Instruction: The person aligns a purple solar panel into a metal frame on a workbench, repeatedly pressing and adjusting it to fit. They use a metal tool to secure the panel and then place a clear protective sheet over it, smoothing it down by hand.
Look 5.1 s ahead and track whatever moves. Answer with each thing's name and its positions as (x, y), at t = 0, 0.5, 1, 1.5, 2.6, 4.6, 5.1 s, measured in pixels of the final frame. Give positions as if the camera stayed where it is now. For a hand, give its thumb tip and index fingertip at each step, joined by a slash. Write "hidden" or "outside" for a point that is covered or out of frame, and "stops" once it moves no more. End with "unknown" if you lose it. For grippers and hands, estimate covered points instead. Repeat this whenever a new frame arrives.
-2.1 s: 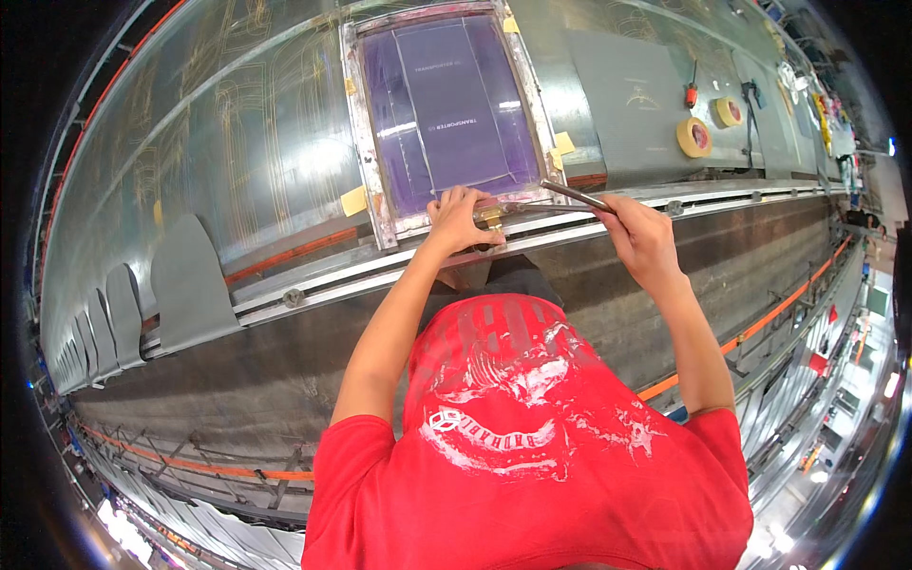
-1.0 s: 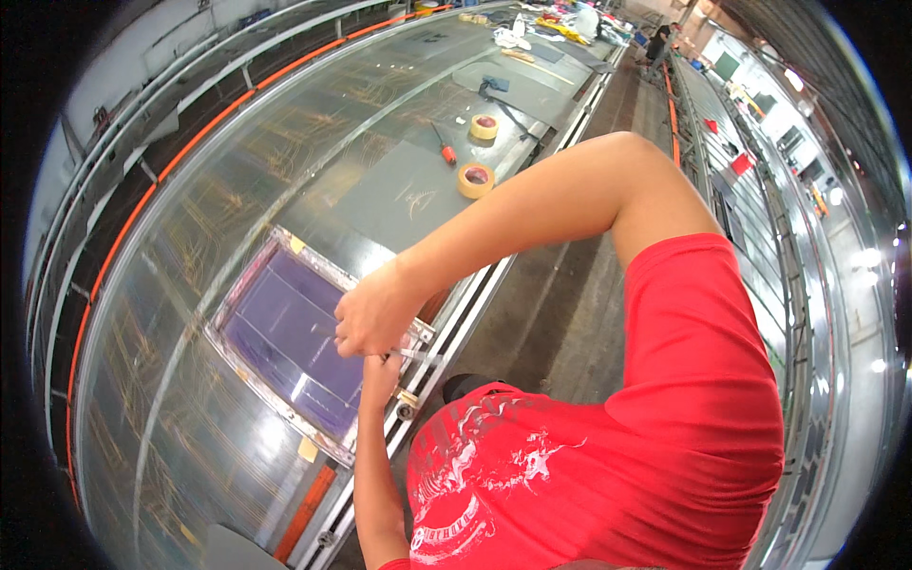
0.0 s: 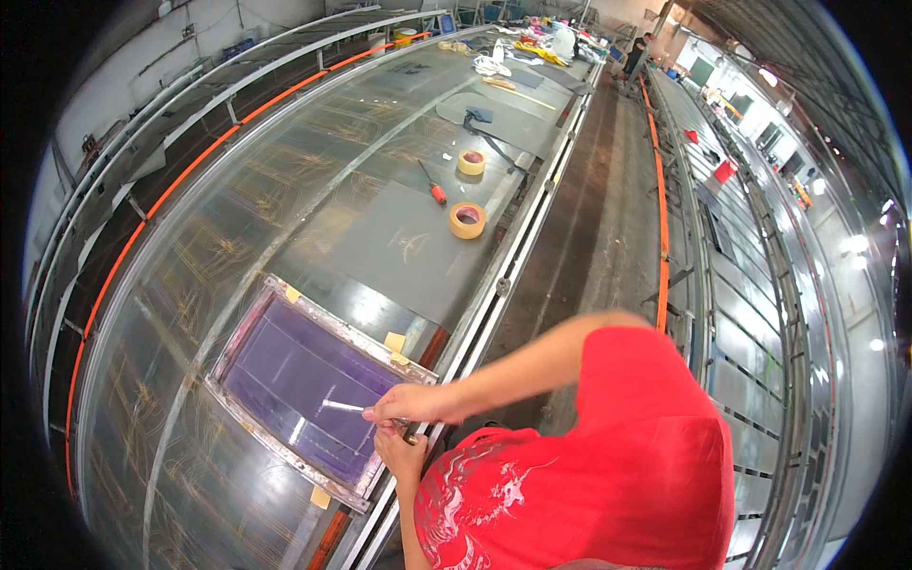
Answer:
purple printing screen in metal frame: (314, 388) (315, 385) (312, 392) (318, 390) (311, 393) (326, 393) (308, 410)
metal T-handle socket wrench: (368, 412) (395, 414) (419, 422) (402, 433) (371, 427) (411, 391) (449, 408)
left hand: (420, 433)/(389, 418) (422, 431)/(392, 416) (422, 430)/(393, 411) (428, 434)/(400, 415) (414, 430)/(388, 414) (354, 487)/(338, 493) (343, 479)/(314, 479)
right hand: (360, 414)/(389, 432) (384, 415)/(358, 410) (419, 407)/(390, 401) (412, 423)/(408, 402) (377, 429)/(401, 407) (408, 341)/(443, 357) (417, 360)/(446, 370)

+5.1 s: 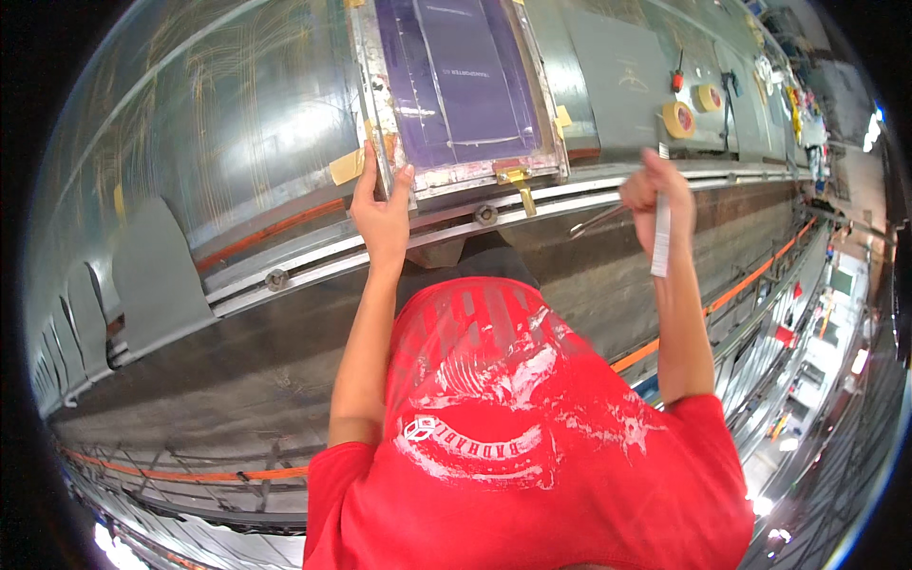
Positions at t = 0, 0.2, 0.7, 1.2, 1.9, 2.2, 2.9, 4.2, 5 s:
purple printing screen in metal frame: (456, 74) (456, 78) (453, 81) (449, 86) (446, 96) (446, 100) (440, 92) (461, 89) (447, 76)
metal T-handle socket wrench: (621, 209) (601, 238) (696, 200) (611, 88) (595, 83) (595, 83) (594, 88) (595, 226) (642, 86)
left hand: (410, 165)/(370, 142) (409, 170)/(371, 149) (402, 178)/(362, 156) (379, 122)/(334, 114) (367, 113)/(336, 106) (501, 136)/(479, 98) (449, 135)/(425, 102) (424, 172)/(379, 132) (400, 176)/(362, 152)
right hand: (650, 150)/(662, 184) (711, 152)/(723, 202) (671, 141)/(683, 185) (523, 69)/(556, 68) (520, 77)/(539, 69) (522, 81)/(545, 75) (519, 80)/(542, 80) (688, 151)/(694, 165) (556, 75)/(585, 66)

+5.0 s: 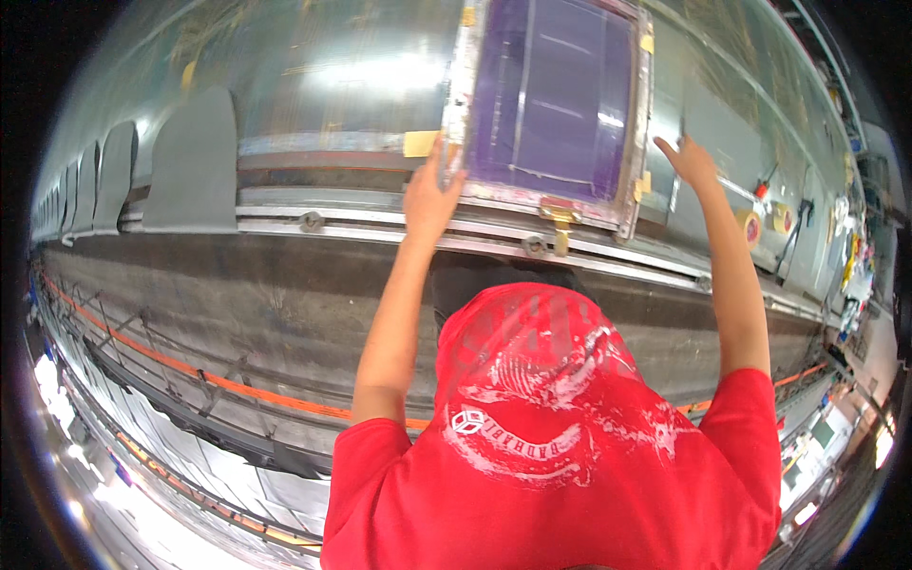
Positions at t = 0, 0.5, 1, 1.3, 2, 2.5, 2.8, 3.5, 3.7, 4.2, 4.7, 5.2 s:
purple printing screen in metal frame: (550, 97) (540, 112) (532, 114) (538, 116) (541, 118) (539, 119) (538, 119) (547, 112) (550, 108) (569, 106) (574, 103) (665, 109)
metal T-handle socket wrench: (727, 185) (686, 141) (681, 155) (683, 152) (680, 147) (681, 145) (682, 149) (721, 215) (735, 272) (710, 314) (686, 340) (721, 384)
left hand: (465, 175)/(437, 136) (446, 124)/(422, 104) (535, 148)/(526, 112) (580, 172)/(577, 125) (579, 178)/(574, 127) (579, 177)/(575, 128) (580, 178)/(575, 129) (500, 216)/(515, 180) (486, 214)/(499, 188) (509, 214)/(522, 187) (527, 210)/(538, 178) (612, 89)/(605, 58)
right hand: (653, 139)/(683, 141) (621, 113)/(643, 105) (619, 119)/(645, 106) (626, 118)/(649, 114) (625, 124)/(649, 114) (625, 124)/(650, 113) (625, 127)/(649, 116) (744, 163)/(726, 171) (802, 262)/(784, 277) (741, 260)/(719, 273) (715, 264)/(696, 272) (820, 417)/(796, 413)

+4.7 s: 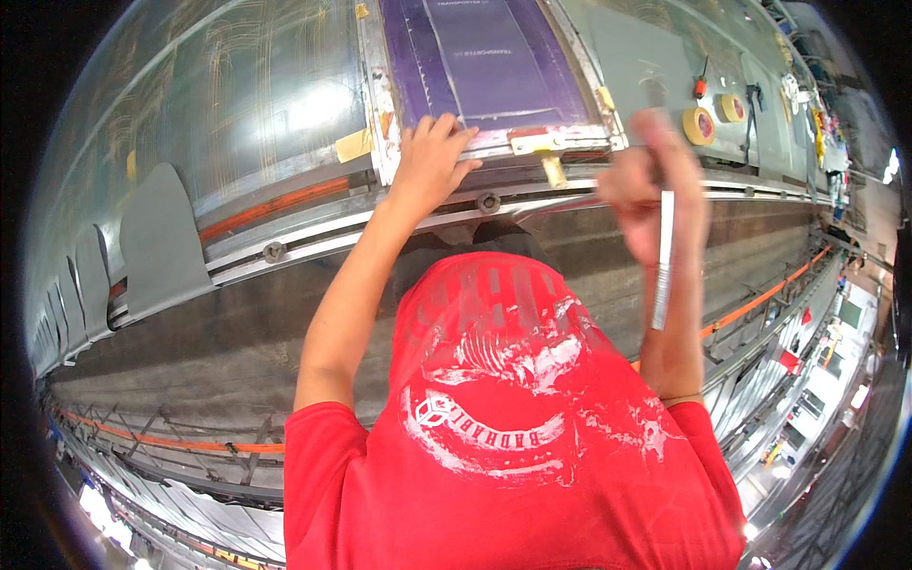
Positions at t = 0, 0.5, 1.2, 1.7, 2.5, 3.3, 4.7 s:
purple printing screen in metal frame: (482, 51) (549, 7) (473, 58) (450, 64) (458, 75) (457, 73) (459, 82)
metal T-handle socket wrench: (665, 207) (722, 235) (678, 126) (612, 63) (606, 64) stops
left hand: (473, 164)/(473, 131) (489, 5)/outside (449, 177)/(451, 149) (369, 114)/(333, 107) (509, 119)/(496, 81) unknown
right hand: (658, 120)/(642, 134) (843, 228)/(817, 234) (595, 83)/(621, 82) (526, 55)/(554, 46) (537, 56)/(565, 43) (538, 59)/(565, 44) (541, 59)/(572, 39)

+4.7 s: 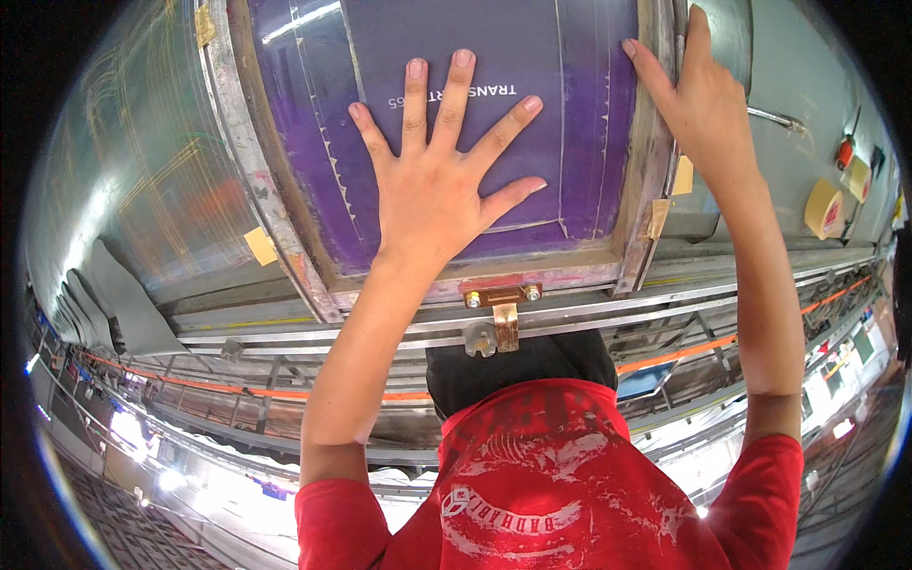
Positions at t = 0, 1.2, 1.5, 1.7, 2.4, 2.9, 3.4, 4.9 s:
purple printing screen in metal frame: (449, 78) (453, 79) (449, 67) (444, 61) (451, 59) (444, 96) (452, 39) (455, 67)
metal T-handle socket wrench: (758, 114) (759, 116) (756, 114) (750, 112) outside (541, 558) (820, 315) (761, 143)
left hand: (533, 186)/(536, 106) (536, 187)/(539, 107) (530, 184)/(526, 104) (526, 179)/(521, 103) (385, 274)/(382, 247) (402, 300)/(393, 272) (392, 269)/(382, 240) (561, 180)/(538, 87)
right hand: (640, 48)/(711, 21) (641, 47)/(712, 21) (634, 50)/(700, 20) (626, 48)/(693, 18) unknown

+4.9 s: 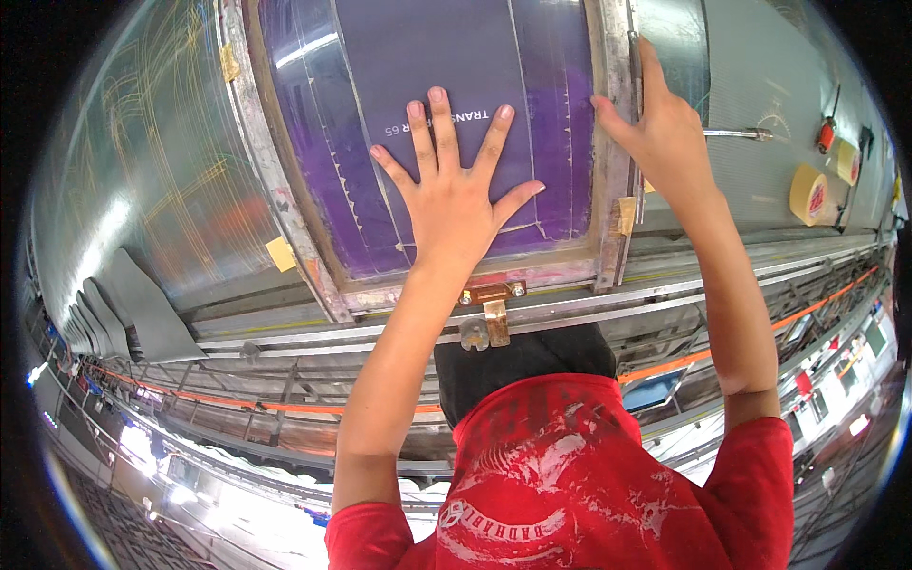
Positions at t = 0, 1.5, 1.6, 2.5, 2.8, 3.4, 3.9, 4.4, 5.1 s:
purple printing screen in metal frame: (439, 97) (443, 112) (442, 111) (443, 124) (440, 113) (430, 121) (440, 110) (445, 74) (431, 95)
metal T-handle socket wrench: (718, 133) (712, 141) (712, 140) (718, 145) (770, 255) (606, 521) (622, 548) (752, 131) (719, 105)
left hand: (538, 188)/(509, 109) (299, 165)/(252, 136) (301, 165)/(254, 136) (303, 157)/(239, 131) (414, 288)/(403, 252) (420, 291)/(413, 264) (420, 284)/(417, 258) (327, 184)/(257, 165) (290, 161)/(248, 142)
right hand: (593, 99)/(641, 45) (601, 98)/(650, 57) (601, 100)/(651, 60) (599, 98)/(657, 44) (789, 203)/(790, 148) (645, 526)/(647, 485) (650, 546)/(648, 505) (594, 50)/(669, 51) (587, 47)/(643, 37)

